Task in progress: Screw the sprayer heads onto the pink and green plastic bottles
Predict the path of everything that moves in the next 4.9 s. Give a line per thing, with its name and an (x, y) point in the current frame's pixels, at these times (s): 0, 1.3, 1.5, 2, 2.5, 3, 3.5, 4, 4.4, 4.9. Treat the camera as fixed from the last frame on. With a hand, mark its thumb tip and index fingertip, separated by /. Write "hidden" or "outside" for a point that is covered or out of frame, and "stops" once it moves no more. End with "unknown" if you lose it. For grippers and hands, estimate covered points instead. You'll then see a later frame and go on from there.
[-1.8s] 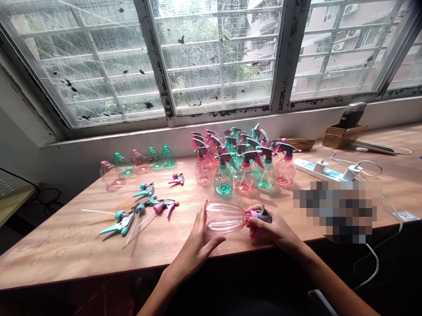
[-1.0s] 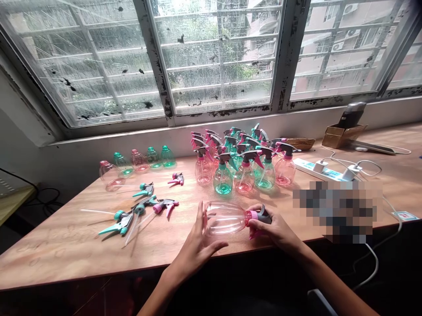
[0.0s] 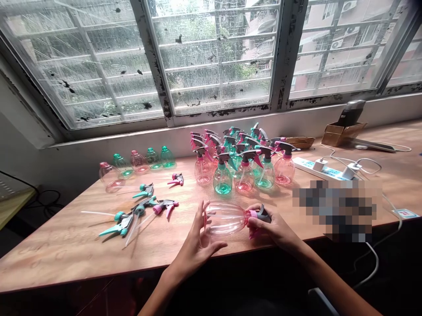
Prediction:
left hand: (222, 241)/(202, 201) (219, 237)/(203, 202) (222, 239)/(203, 201) (223, 242)/(203, 201) (223, 241)/(204, 201) (223, 241)/(203, 201) (222, 240)/(204, 201) (221, 236)/(203, 200) (221, 235)/(202, 199) (217, 232)/(199, 200)

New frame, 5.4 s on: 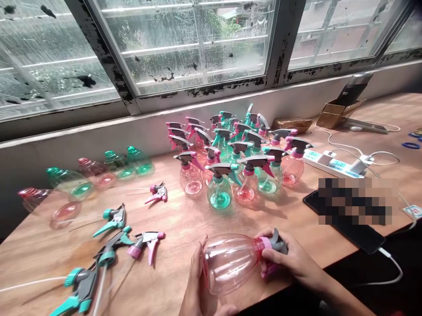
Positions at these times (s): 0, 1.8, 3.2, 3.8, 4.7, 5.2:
pink spray bottle with sprayer head: (239, 261) (244, 313) outside outside (262, 311) (182, 218)
left hand: (226, 296)/(199, 244) outside/(195, 267) outside outside outside/(243, 275) (192, 221)/(172, 205)
right hand: (260, 251)/(258, 245) (266, 283)/(270, 311) outside outside outside/(283, 311) (332, 222)/(355, 207)

